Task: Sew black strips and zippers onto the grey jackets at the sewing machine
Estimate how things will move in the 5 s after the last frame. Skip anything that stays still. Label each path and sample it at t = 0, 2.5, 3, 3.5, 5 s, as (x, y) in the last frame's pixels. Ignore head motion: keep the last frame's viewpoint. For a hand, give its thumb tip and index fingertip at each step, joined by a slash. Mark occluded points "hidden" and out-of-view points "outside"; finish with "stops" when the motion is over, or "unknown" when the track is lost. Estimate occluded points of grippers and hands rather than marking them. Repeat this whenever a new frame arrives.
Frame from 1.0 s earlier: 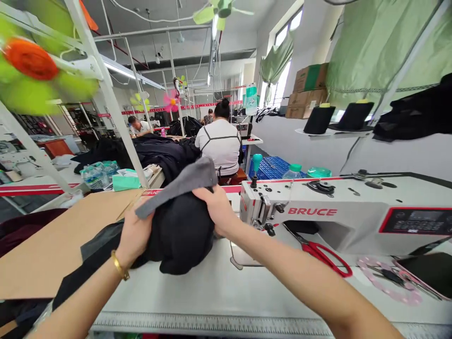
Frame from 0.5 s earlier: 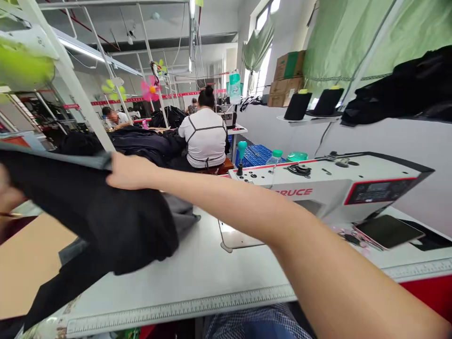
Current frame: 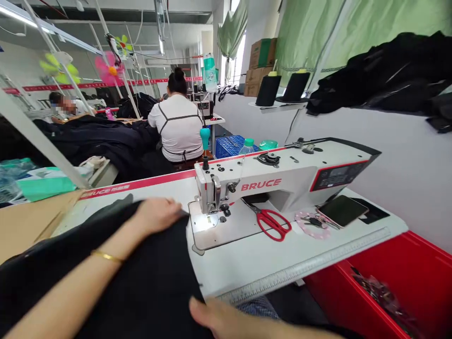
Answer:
dark jacket with grey lining: (124, 282) outside outside outside (174, 223)
black fabric strip: hidden (124, 295) (254, 318) (241, 314) (210, 258)
right hand: (186, 301)/(180, 331) (164, 285)/(154, 267) outside/(241, 308) (255, 328)/(237, 298) (213, 236)/(207, 235)

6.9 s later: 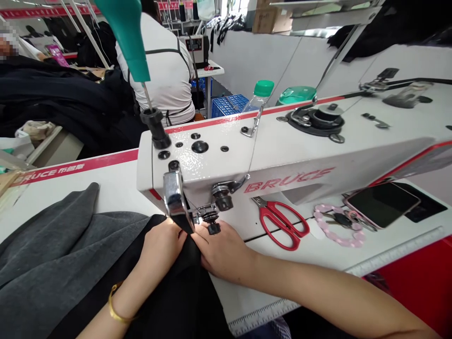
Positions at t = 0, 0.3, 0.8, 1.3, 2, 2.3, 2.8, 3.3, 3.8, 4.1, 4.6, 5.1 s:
dark jacket with grey lining: (102, 273) (103, 278) (98, 280) (94, 302) (65, 337) (81, 291) (103, 274) (110, 269) (115, 263) (108, 266) (113, 266) (117, 255)
black fabric strip: (184, 292) (185, 293) (183, 296) (180, 300) (181, 326) (180, 314) (186, 293) (186, 285) (184, 287) (182, 291) (188, 295) (191, 286)
left hand: (185, 226)/(184, 230) (184, 223)/(180, 226) (184, 224)/(182, 221) (185, 227)/(186, 224) (186, 229)/(188, 226) (182, 230)/(187, 226) (184, 228)/(189, 230) (183, 232)/(190, 232) (179, 225)/(182, 231) (173, 234)/(180, 236) (188, 246)/(195, 236) (190, 244)/(193, 238)
right hand: (199, 250)/(196, 241) (205, 241)/(198, 239) (210, 208)/(209, 223) (207, 211)/(204, 225) (209, 219)/(204, 227) (209, 213)/(208, 225) (205, 216)/(206, 225) (209, 214)/(214, 228) (203, 252)/(195, 249) (200, 259)/(194, 255) (202, 253)/(201, 256) (201, 249)/(200, 250)

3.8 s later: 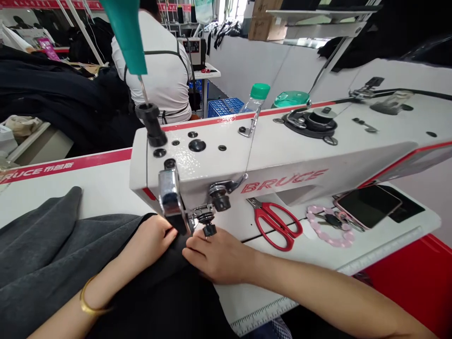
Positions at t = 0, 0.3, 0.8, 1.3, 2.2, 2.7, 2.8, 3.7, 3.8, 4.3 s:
dark jacket with grey lining: (102, 268) (93, 272) (99, 272) (102, 261) (103, 295) (94, 269) (95, 268) (90, 253) (90, 250) (77, 264)
black fabric strip: (177, 292) (174, 296) (181, 300) (184, 291) (181, 301) (182, 304) (182, 303) (183, 291) (182, 291) (181, 297)
left hand: (173, 227)/(175, 233) (166, 236)/(173, 239) (182, 249)/(189, 238) (184, 246)/(187, 240) (180, 231)/(177, 233) (178, 246)/(187, 236) (178, 246)/(187, 236) (179, 231)/(181, 229) (178, 226)/(178, 228) (177, 231)/(174, 221)
right hand: (197, 255)/(189, 251) (194, 262)/(188, 257) (197, 255)/(195, 258) (195, 252)/(194, 252) (192, 249)/(187, 246) (196, 258)/(193, 260) (195, 258)/(192, 260) (198, 239)/(193, 241) (196, 236)/(192, 239) (195, 233)/(191, 235)

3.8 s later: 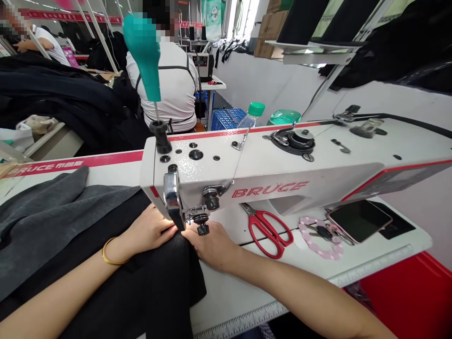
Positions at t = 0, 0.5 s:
dark jacket with grey lining: (95, 240) (83, 252)

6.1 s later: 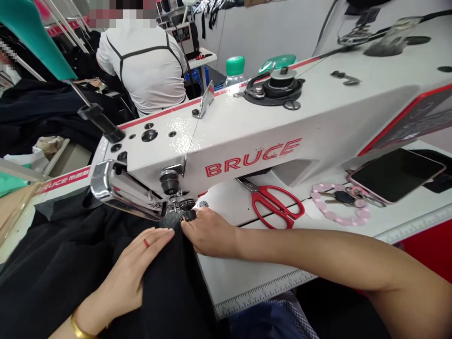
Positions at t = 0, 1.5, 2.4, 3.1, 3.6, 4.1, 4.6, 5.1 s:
dark jacket with grey lining: (81, 259) (96, 256) (56, 288) outside outside (67, 273) (76, 254) (82, 251)
black fabric strip: (168, 287) (186, 276) (198, 300) (198, 300) (198, 300) (155, 314) (152, 286) (165, 285)

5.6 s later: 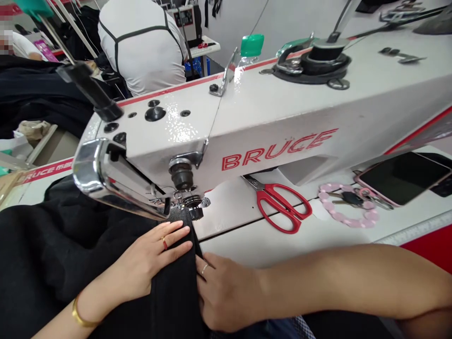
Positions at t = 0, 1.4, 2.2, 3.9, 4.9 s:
dark jacket with grey lining: (74, 250) (81, 252) (45, 272) (53, 264) (93, 235)
black fabric strip: (175, 287) (181, 286) (142, 290) (168, 307) (239, 241)
left hand: (167, 267)/(193, 248) (183, 277)/(195, 249) unknown
right hand: (199, 300)/(198, 296) (192, 293)/(190, 289) (193, 330)/(203, 323) (156, 288)/(145, 292) (203, 338)/(202, 322)

